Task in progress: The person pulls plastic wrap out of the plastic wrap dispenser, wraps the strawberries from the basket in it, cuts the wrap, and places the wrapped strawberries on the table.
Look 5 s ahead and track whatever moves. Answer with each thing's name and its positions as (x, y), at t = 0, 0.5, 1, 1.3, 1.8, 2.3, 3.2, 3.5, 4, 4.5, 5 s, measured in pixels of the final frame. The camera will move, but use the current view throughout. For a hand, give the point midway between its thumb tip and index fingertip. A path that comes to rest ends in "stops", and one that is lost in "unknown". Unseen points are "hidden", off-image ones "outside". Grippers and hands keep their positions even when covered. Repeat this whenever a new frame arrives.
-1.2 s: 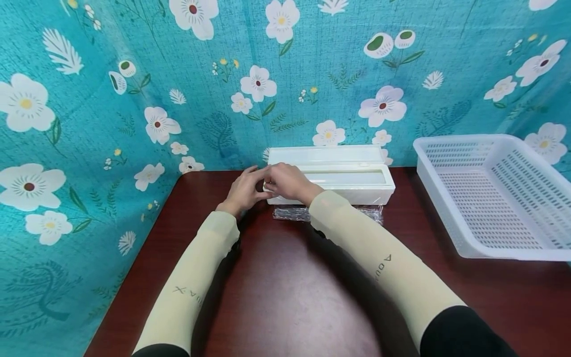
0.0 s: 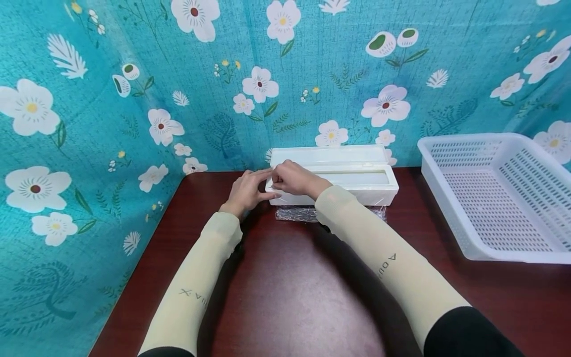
green slide cutter: hidden hidden (323, 182) (348, 182) (384, 182) (395, 182) stops
right hand: (280, 187) (296, 188) (327, 187) (352, 186) (387, 186) (399, 186) (386, 217) (387, 216) (392, 224) (343, 218) (340, 218)

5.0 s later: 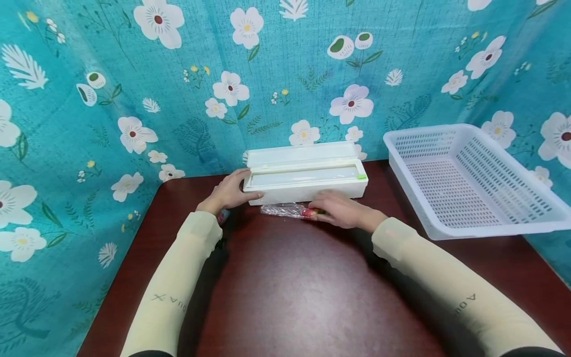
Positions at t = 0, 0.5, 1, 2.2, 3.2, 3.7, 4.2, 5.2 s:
strawberry in clear plastic wrap: (310, 213) (315, 232) stops
left hand: (261, 181) (253, 184) (274, 224) (269, 238) (270, 237) (284, 239) (278, 237) (289, 240)
right hand: (315, 212) (319, 232) (339, 215) (376, 236) (375, 235) (358, 237) (366, 236) (340, 231)

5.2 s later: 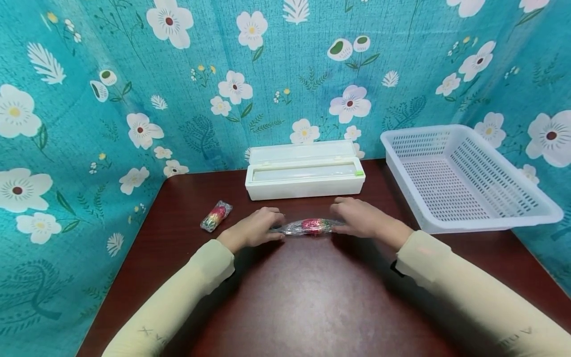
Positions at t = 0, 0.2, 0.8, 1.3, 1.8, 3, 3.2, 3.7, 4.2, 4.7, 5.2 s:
left hand: (289, 232) (291, 231) (295, 230) (301, 229) (305, 222) (309, 225) (311, 227) (308, 229) (309, 231) (312, 232) (307, 230)
right hand: (338, 225) (323, 227) (318, 231) (313, 229) (317, 224) (315, 226) (317, 231) (315, 234) (316, 235) (318, 236) (325, 233)

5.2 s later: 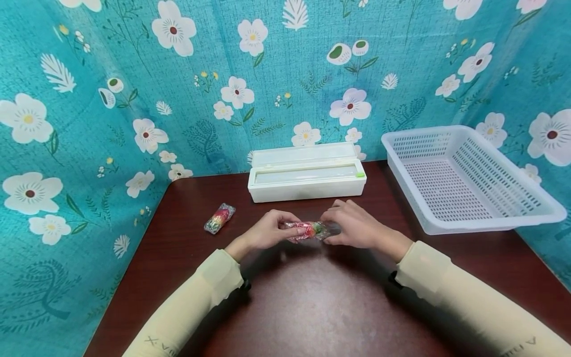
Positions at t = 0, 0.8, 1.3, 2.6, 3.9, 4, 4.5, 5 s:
strawberry in clear plastic wrap: (310, 230) (310, 231) (309, 231) (314, 232) (315, 231) (315, 232) (315, 232) (313, 214)
left hand: (309, 231) (310, 232) (311, 231) (312, 234) (313, 230) (312, 230) (310, 219) (321, 226)
right hand: (327, 234) (323, 233) (321, 228) (315, 238) (315, 238) (315, 239) (321, 237) (319, 221)

